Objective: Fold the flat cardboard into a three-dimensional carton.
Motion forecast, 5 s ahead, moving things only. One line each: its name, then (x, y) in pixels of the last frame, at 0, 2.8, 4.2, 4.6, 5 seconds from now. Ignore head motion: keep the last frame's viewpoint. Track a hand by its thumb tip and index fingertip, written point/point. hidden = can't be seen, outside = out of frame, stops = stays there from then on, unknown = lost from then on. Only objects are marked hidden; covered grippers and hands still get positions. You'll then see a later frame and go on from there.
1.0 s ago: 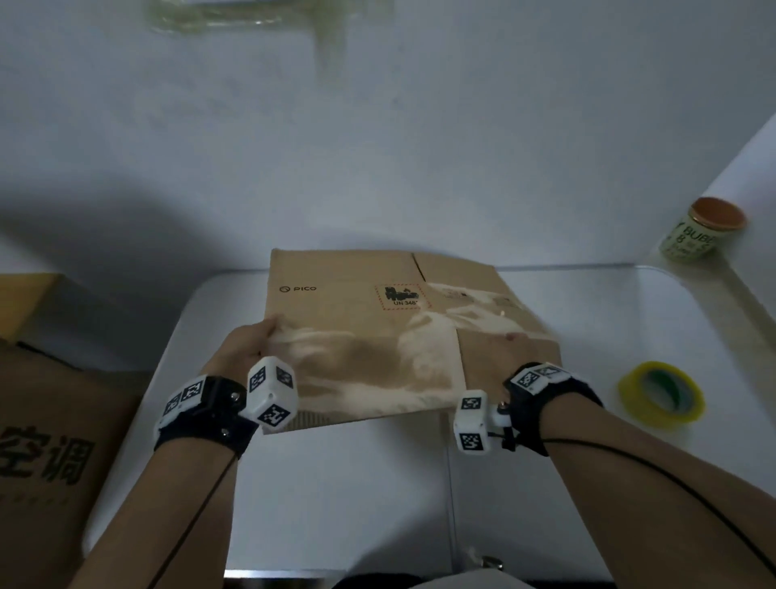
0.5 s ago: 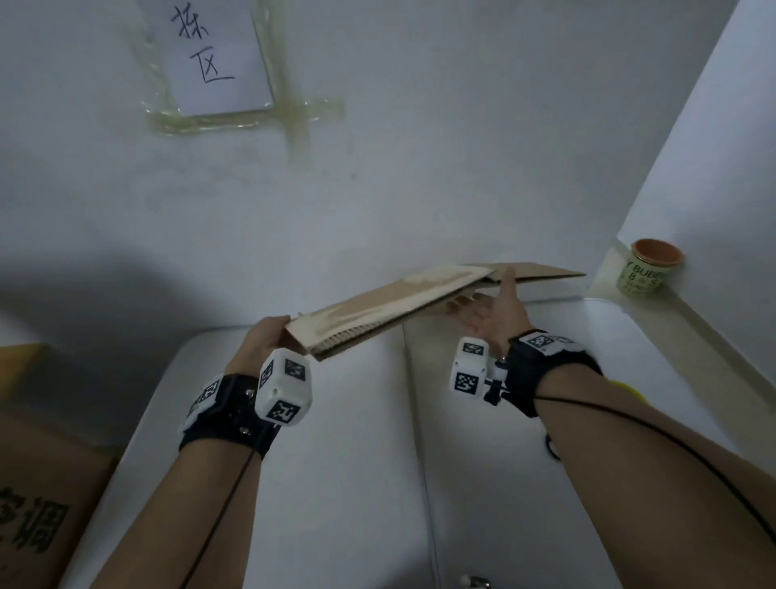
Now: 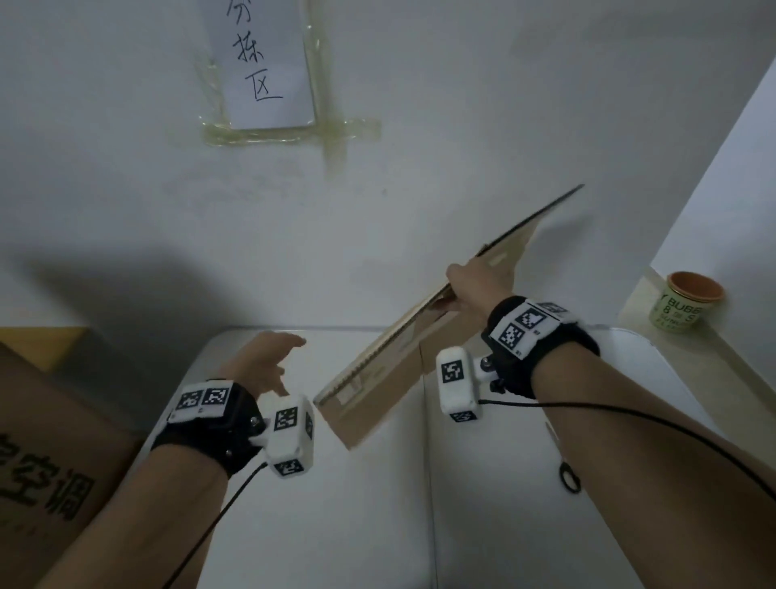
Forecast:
brown cardboard carton: (424, 334) (426, 318) (421, 311) (417, 327) (426, 344)
left hand: (307, 348)/(300, 348) (324, 340)/(334, 340) (360, 313)/(350, 277) (395, 328)/(383, 329) (395, 343)/(387, 344)
right hand: (430, 272)/(438, 290) (525, 286)/(528, 273) (466, 358)/(455, 334) (472, 370)/(458, 343) (473, 367)/(481, 371)

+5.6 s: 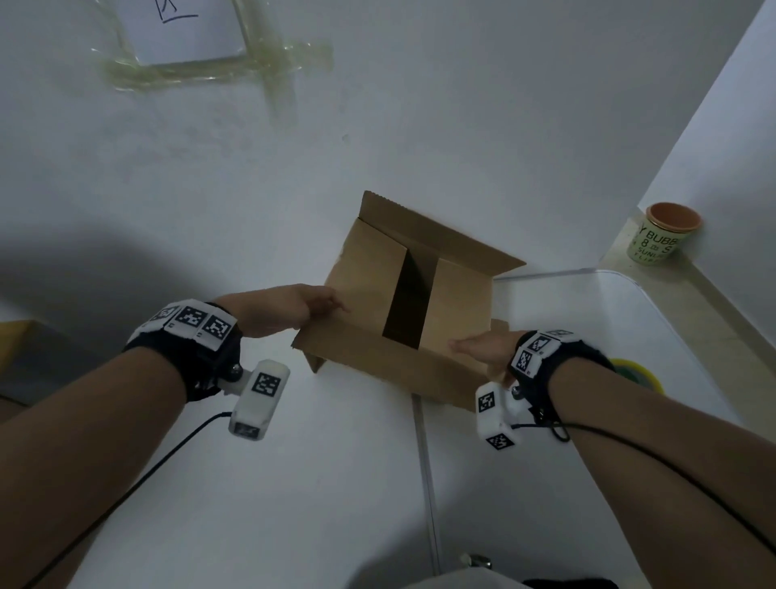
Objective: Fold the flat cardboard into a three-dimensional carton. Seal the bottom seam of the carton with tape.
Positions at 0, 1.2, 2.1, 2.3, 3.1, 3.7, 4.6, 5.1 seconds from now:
brown cardboard carton: (409, 304) (400, 317) (374, 342) (377, 335) (388, 343) (389, 334) (402, 330) (402, 345)
yellow tape roll: (635, 378) (635, 378) (635, 378) (635, 378) (635, 378) (635, 378) (611, 365) (452, 281)
left hand: (293, 326)/(346, 320) (338, 298)/(319, 307) (312, 353)/(303, 331) (310, 358)/(305, 326) (328, 346)/(322, 324) (436, 326)/(443, 303) (436, 330)/(444, 323) (402, 341)/(403, 318)
right hand: (448, 341)/(469, 345) (461, 276)/(478, 258) (409, 275)/(416, 261) (431, 300)/(430, 300) (438, 340)/(457, 309) (522, 338)/(514, 336) (602, 378)/(598, 376) (461, 260)/(452, 270)

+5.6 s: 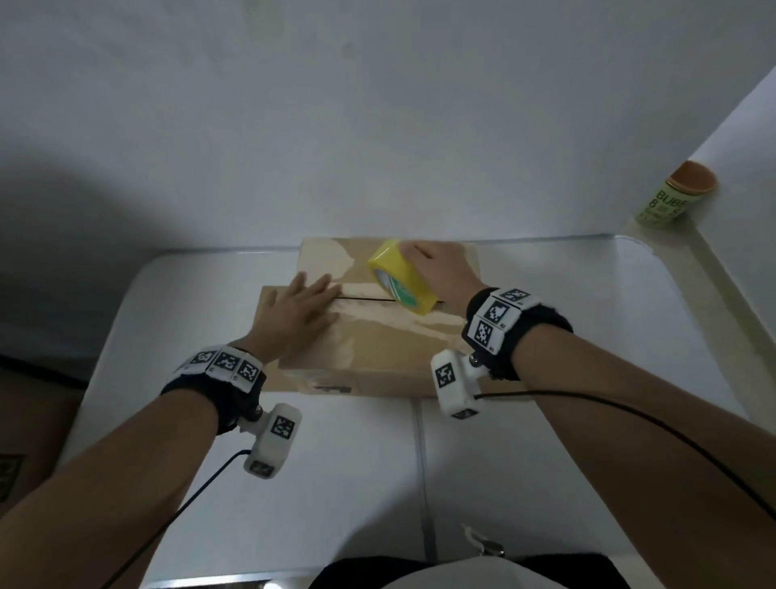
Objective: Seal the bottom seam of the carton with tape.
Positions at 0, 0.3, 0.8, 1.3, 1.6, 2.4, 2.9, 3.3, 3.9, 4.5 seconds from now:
yellow tape roll: (403, 278) (368, 284) (361, 287) (359, 287) (356, 294) (353, 281) (347, 279) (346, 276) (356, 283) (337, 285)
left hand: (336, 314)/(338, 284) (329, 314)/(332, 290) (322, 264)/(331, 266) (328, 274)/(330, 285) (298, 252)/(324, 282) (285, 261)/(300, 270) (310, 266)/(311, 270) (302, 265)/(309, 266) (300, 291)/(303, 297) (289, 281)/(285, 296)
right hand: (402, 242)/(407, 262) (353, 245)/(381, 270) (336, 252)/(354, 259) (327, 265)/(363, 281) (323, 262)/(349, 267) (334, 260)/(352, 271) (326, 266)/(357, 276) (326, 257)/(366, 272) (325, 261)/(357, 263) (305, 263)/(336, 263)

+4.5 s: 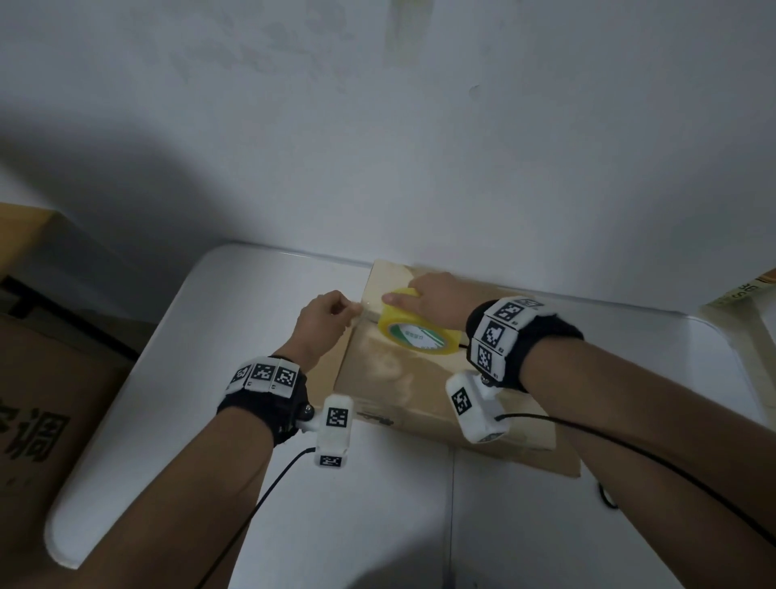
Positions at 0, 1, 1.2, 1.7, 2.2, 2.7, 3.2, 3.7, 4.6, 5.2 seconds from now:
brown cardboard carton: (434, 364) (434, 364) (434, 364) (434, 364) (417, 364) (419, 362) (437, 368) (441, 366) (441, 367) (447, 370)
yellow tape roll: (420, 325) (402, 326) (403, 327) (402, 325) (399, 323) (395, 311) (438, 328) (466, 337) (468, 341) (491, 343)
left hand: (359, 303)/(351, 318) (336, 308)/(329, 320) (347, 320)/(340, 329) (356, 320)/(353, 330) (357, 333)/(380, 321) (379, 330)/(365, 306) (380, 335)/(367, 308) (377, 342)/(371, 306) (381, 350)/(394, 315) (425, 363)/(435, 327)
right hand: (386, 294)/(410, 296) (365, 286)/(393, 300) (365, 286)/(395, 305) (365, 284)/(396, 305) (367, 282)/(400, 301) (374, 272)/(386, 290) (419, 293)/(457, 318) (451, 308)/(474, 324) (451, 313)/(471, 316) (476, 320)/(495, 325)

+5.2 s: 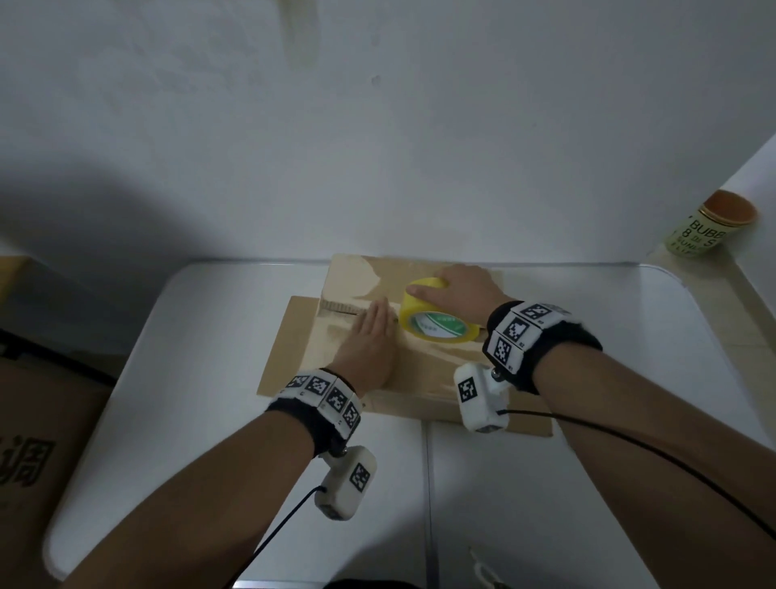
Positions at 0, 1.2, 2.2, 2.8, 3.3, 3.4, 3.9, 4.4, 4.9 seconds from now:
brown cardboard carton: (406, 346) (354, 340) (344, 342) (350, 341) (355, 340) (357, 339) (354, 336) (353, 332) (359, 327)
yellow tape roll: (439, 312) (348, 302) (377, 316) (454, 349) (476, 375) (475, 375) (467, 374) stops
left hand: (377, 339)/(384, 305) (349, 341)/(330, 305) (356, 341)/(330, 301) (365, 346)/(331, 302) (367, 347)/(334, 302) (367, 347)/(334, 302) (370, 345)/(336, 301) (436, 364)/(422, 321) (449, 343)/(458, 314)
right hand: (408, 288)/(434, 293) (429, 347)/(437, 296) (356, 277)/(383, 305) (431, 306)/(461, 335) (449, 336)/(482, 361) (448, 336)/(483, 362) (443, 342)/(471, 362) (446, 345)/(466, 363) (478, 357)/(480, 361)

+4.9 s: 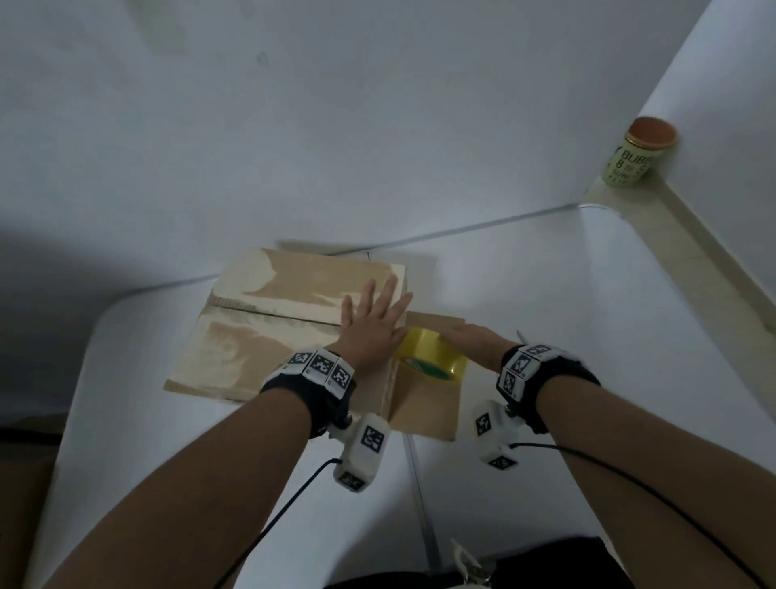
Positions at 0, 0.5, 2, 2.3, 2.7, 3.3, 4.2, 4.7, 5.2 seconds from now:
brown cardboard carton: (309, 330) (323, 334) (372, 341) (371, 340) (370, 340) (391, 348) stops
yellow tape roll: (430, 353) (449, 357) (438, 356) (438, 356) (438, 356) (439, 357) (466, 353) (470, 355) (483, 348)
black-handled scissors: (521, 338) (521, 338) (539, 361) (527, 375) (509, 358) (495, 384) (457, 401) stops
left hand: (406, 325)/(410, 293) (409, 327)/(411, 295) (395, 337)/(411, 297) (396, 338)/(412, 297) (405, 329)/(416, 296) (427, 350)/(432, 328) (459, 356)/(443, 338) (460, 354)/(450, 338) (468, 366)/(460, 352)
right hand: (438, 333)/(442, 335) (430, 333)/(448, 339) (540, 385)/(551, 379) (527, 385)/(547, 385) (495, 375)/(499, 364) (477, 384)/(477, 392) (433, 401)/(432, 410) (422, 383)/(422, 394) (420, 398)/(427, 400)

